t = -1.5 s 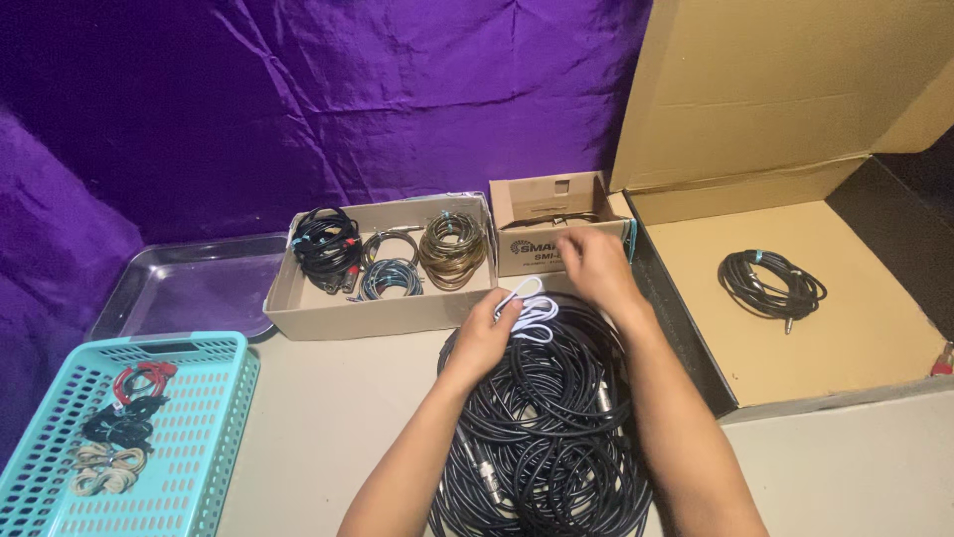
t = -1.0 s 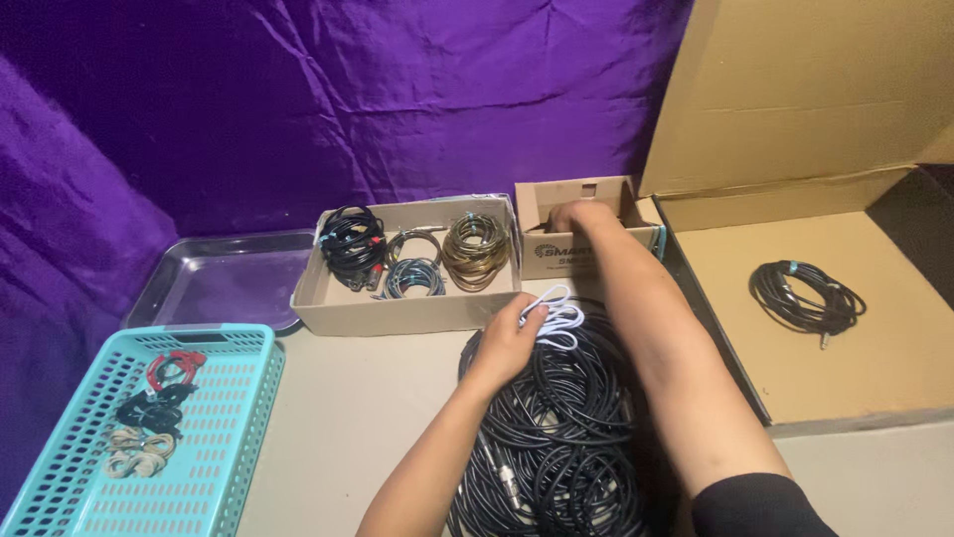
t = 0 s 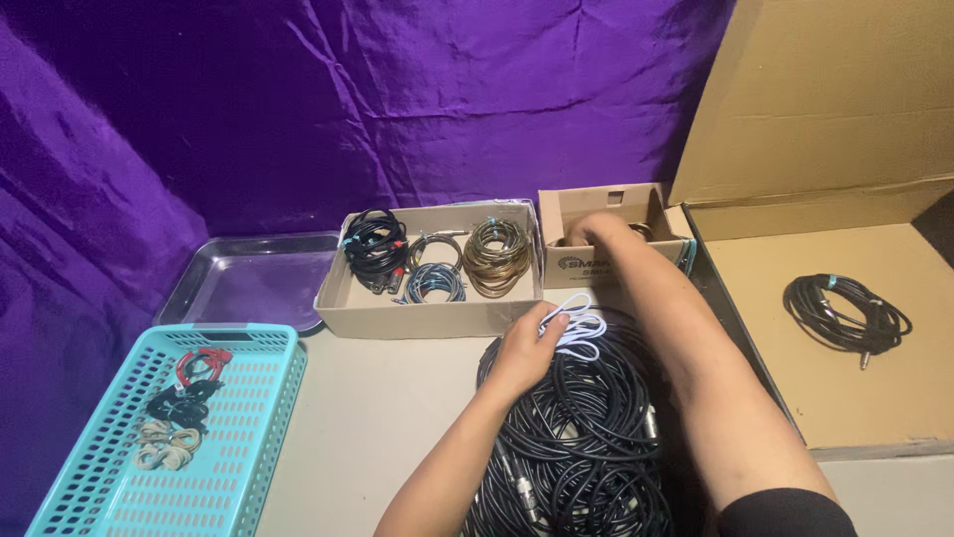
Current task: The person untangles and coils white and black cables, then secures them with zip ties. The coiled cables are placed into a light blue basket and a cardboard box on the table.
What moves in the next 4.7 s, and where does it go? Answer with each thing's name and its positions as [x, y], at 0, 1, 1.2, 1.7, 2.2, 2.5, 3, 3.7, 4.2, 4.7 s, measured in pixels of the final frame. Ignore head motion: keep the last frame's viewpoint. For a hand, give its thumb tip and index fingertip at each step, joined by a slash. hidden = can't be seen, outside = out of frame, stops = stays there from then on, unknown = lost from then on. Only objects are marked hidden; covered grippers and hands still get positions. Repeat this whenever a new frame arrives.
white cable: [575, 327] [571, 325] [562, 312] [545, 308] [546, 314] [534, 309] [525, 301] [533, 304] [538, 308] [540, 332]
left hand: [564, 318]/[560, 317] [558, 312]/[555, 316] [546, 300]/[552, 302] [527, 296]/[542, 286] [552, 326]/[560, 290] [538, 304]/[546, 293] [519, 297]/[530, 287] [538, 314]/[537, 290] [539, 322]/[546, 303] [536, 338]/[542, 311]
right hand: [569, 246]/[570, 249] [581, 218]/[581, 218] [578, 213]/[590, 219] [566, 309]/[555, 296] [564, 305]/[546, 282] [568, 289]/[549, 266] [563, 300]/[550, 284] [552, 300]/[541, 283] [550, 299]/[547, 292] [546, 308]/[543, 303]

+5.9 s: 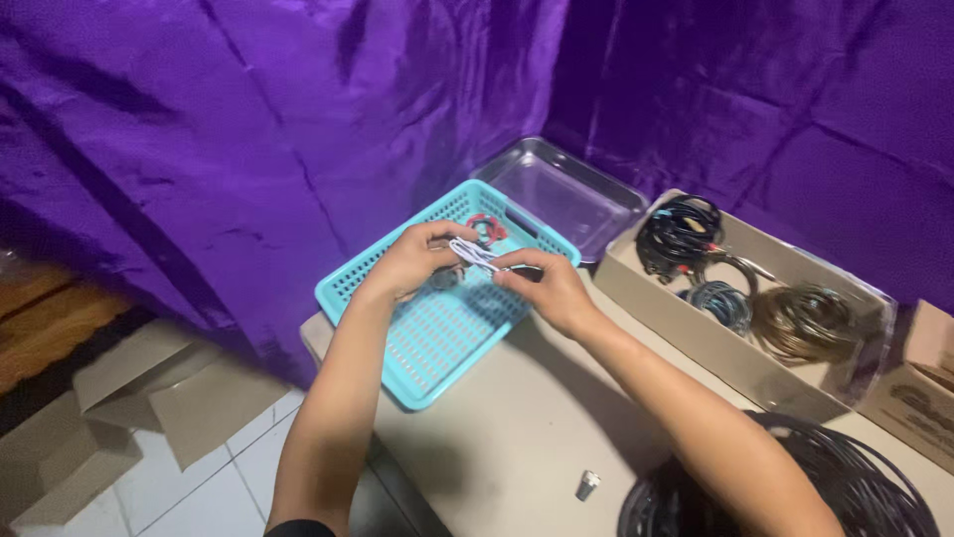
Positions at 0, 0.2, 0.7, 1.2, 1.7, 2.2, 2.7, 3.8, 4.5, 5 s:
white cable: [473, 254] [433, 257] [414, 268] [409, 275] [412, 276] [434, 281] [475, 292] stops
black audio cable: [760, 470] [760, 470] [760, 470] [760, 470] [760, 470] [760, 470] [760, 470] [772, 468] [747, 439] [872, 455]
left hand: [465, 254]/[476, 239] [424, 256]/[432, 241] [402, 267]/[409, 252] [387, 272]/[391, 269] [393, 269]/[393, 270] [463, 263]/[454, 262] [716, 354]/[709, 342] [827, 425]/[815, 414] [777, 370]/[786, 382] [777, 371]/[779, 366]
right hand: [498, 278]/[494, 269] [453, 284]/[451, 268] [433, 293]/[421, 285] [444, 315]/[427, 297] [451, 312]/[437, 302] [490, 276]/[480, 265] [722, 346]/[714, 327] [947, 503]/[930, 513] [760, 519]/[796, 475] outside

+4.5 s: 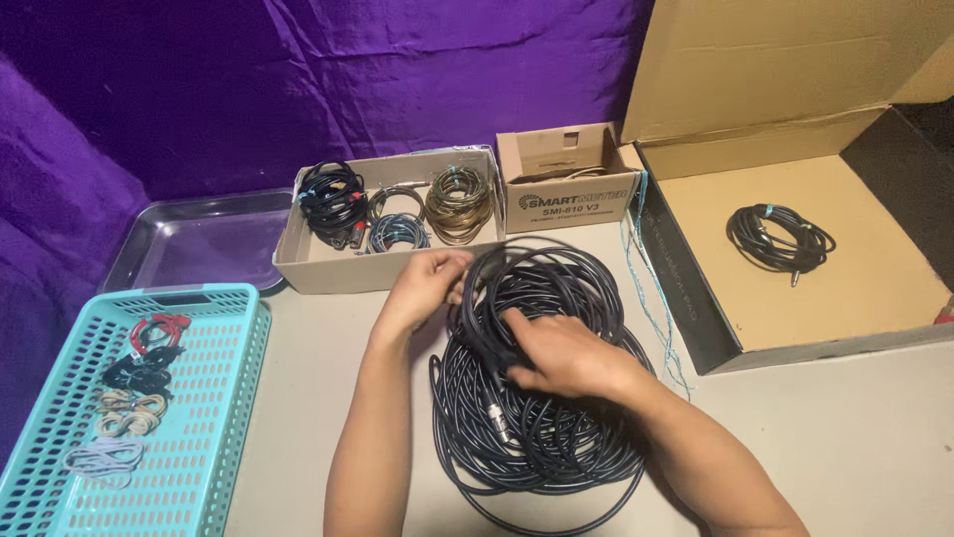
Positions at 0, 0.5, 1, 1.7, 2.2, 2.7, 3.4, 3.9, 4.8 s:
black audio cable: [514, 306] [563, 256] [537, 277] [536, 292] [537, 306] [536, 302] [538, 272] [544, 278] [558, 293]
left hand: [464, 259]/[478, 261] [462, 261]/[465, 255] [517, 273]/[487, 203] [484, 264]/[477, 246] [408, 215]/[423, 210] [369, 221]/[350, 200] [331, 235]/[369, 227] [305, 232]/[328, 214] [390, 242]/[407, 235]
right hand: [513, 373]/[514, 322] [580, 256]/[571, 231] [575, 296]/[572, 279] [575, 243]/[564, 231] [581, 241]/[585, 233] [566, 319]/[553, 312] [601, 215]/[601, 213] [645, 181]/[639, 176] [697, 187]/[666, 191]

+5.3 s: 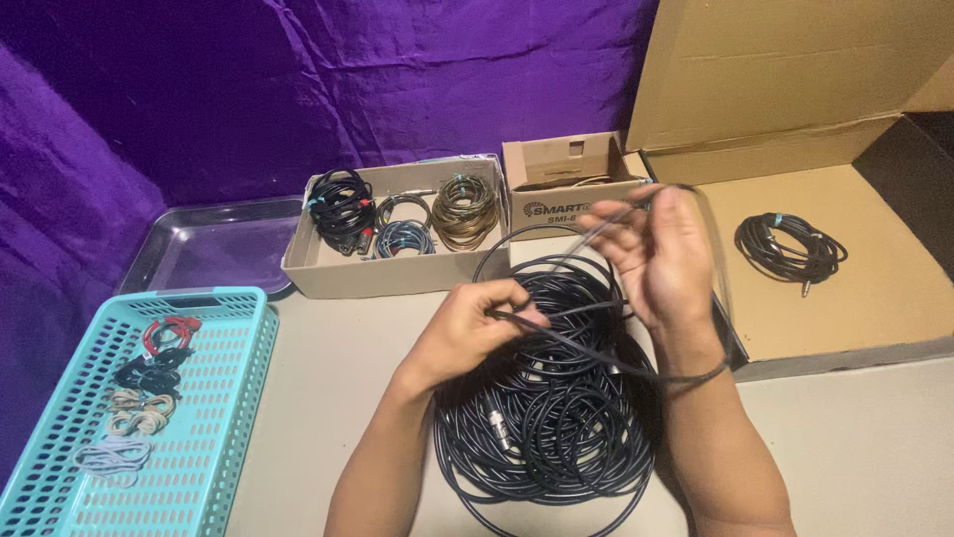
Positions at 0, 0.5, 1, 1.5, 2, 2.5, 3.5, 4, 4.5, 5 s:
black audio cable: [574, 306] [531, 285] [508, 289] [512, 275] [540, 274] [567, 282] [531, 273] [528, 279] [531, 297] [540, 301]
left hand: [533, 315]/[534, 315] [366, 225]/[385, 242] [357, 228]/[375, 244] [420, 235]/[409, 257] [443, 245]/[470, 256] [473, 275]/[492, 311] [401, 251]/[458, 250] [414, 250]/[475, 261] [448, 295]/[466, 338] [468, 326]/[444, 368]
right hand: [667, 196]/[635, 197] [614, 239]/[608, 236] [584, 246]/[588, 231] [566, 275]/[561, 263] [646, 208]/[624, 223] [750, 178]/[701, 203] [645, 196]/[637, 192] [600, 222]/[595, 212] [587, 242]/[586, 234] [608, 245]/[630, 241]

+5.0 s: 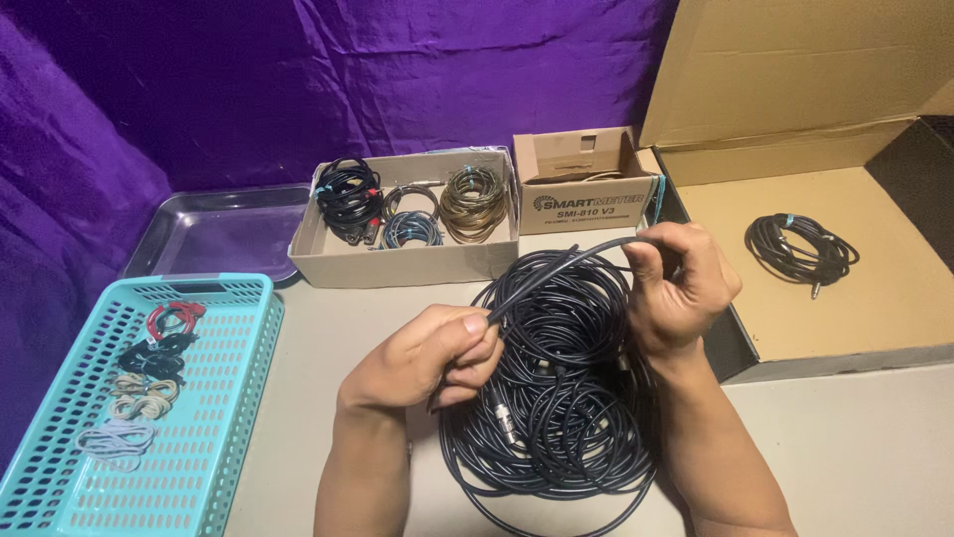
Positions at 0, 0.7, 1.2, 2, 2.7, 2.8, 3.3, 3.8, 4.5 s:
black audio cable: [553, 295] [447, 277] [489, 276] [436, 271] [517, 283] [522, 283] [534, 283] [558, 311] [442, 255]
left hand: [480, 319]/[454, 361] [220, 281]/[252, 329] [326, 294]/[337, 340] [231, 243]/[278, 280] [456, 260]/[468, 304] [476, 276]/[483, 316] [492, 298]/[508, 329] [516, 360]/[505, 388] [230, 288]/[290, 332]
right hand: [625, 240]/[646, 236] [577, 232]/[575, 234] [571, 230]/[560, 255] [578, 390]/[576, 365] [547, 301]/[560, 296] [549, 304]/[565, 291] [558, 322]/[567, 302] [582, 301]/[604, 268] [558, 253]/[551, 252]

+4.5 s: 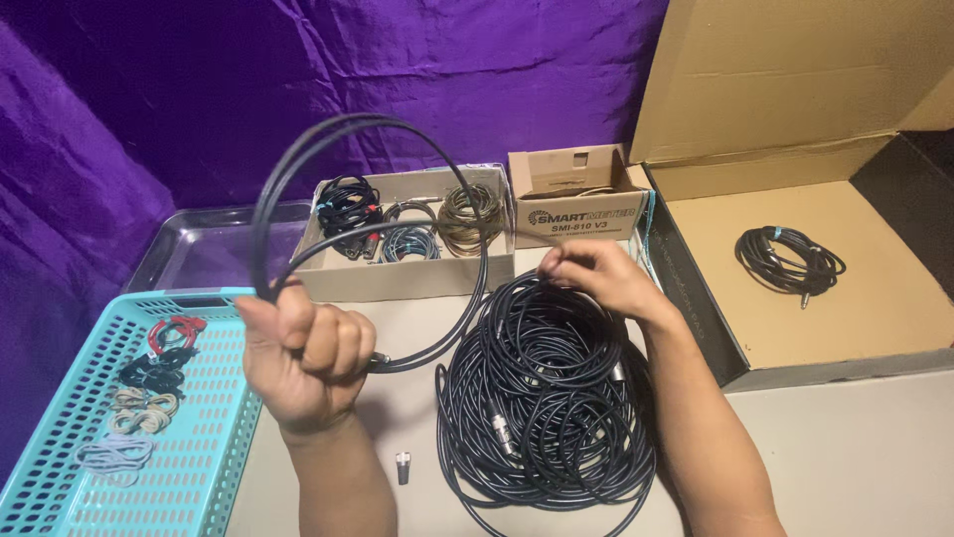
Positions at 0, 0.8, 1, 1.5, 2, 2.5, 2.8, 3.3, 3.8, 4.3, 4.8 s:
black audio cable: [440, 268] [453, 283] [445, 283] [430, 271] [464, 275] [524, 275] [528, 273] [523, 277] [571, 314] [536, 292] [422, 250]
left hand: [237, 301]/[293, 344] [273, 300]/[324, 337] [261, 304]/[315, 339] [254, 280]/[311, 307] [367, 256]/[396, 286] [467, 288]/[501, 302] [469, 288]/[495, 309] [459, 271]/[487, 283] [541, 348]/[531, 360] [417, 279]/[442, 318] [260, 246]/[322, 272]
right hand: [553, 267]/[546, 266] [548, 265]/[549, 274] [534, 305]/[537, 293] [563, 377]/[564, 362] [541, 363]/[524, 341] [523, 354]/[520, 331] [526, 332]/[528, 310] [593, 281]/[594, 264] [602, 281]/[632, 258] [622, 224]/[593, 236] [560, 365]/[554, 348]

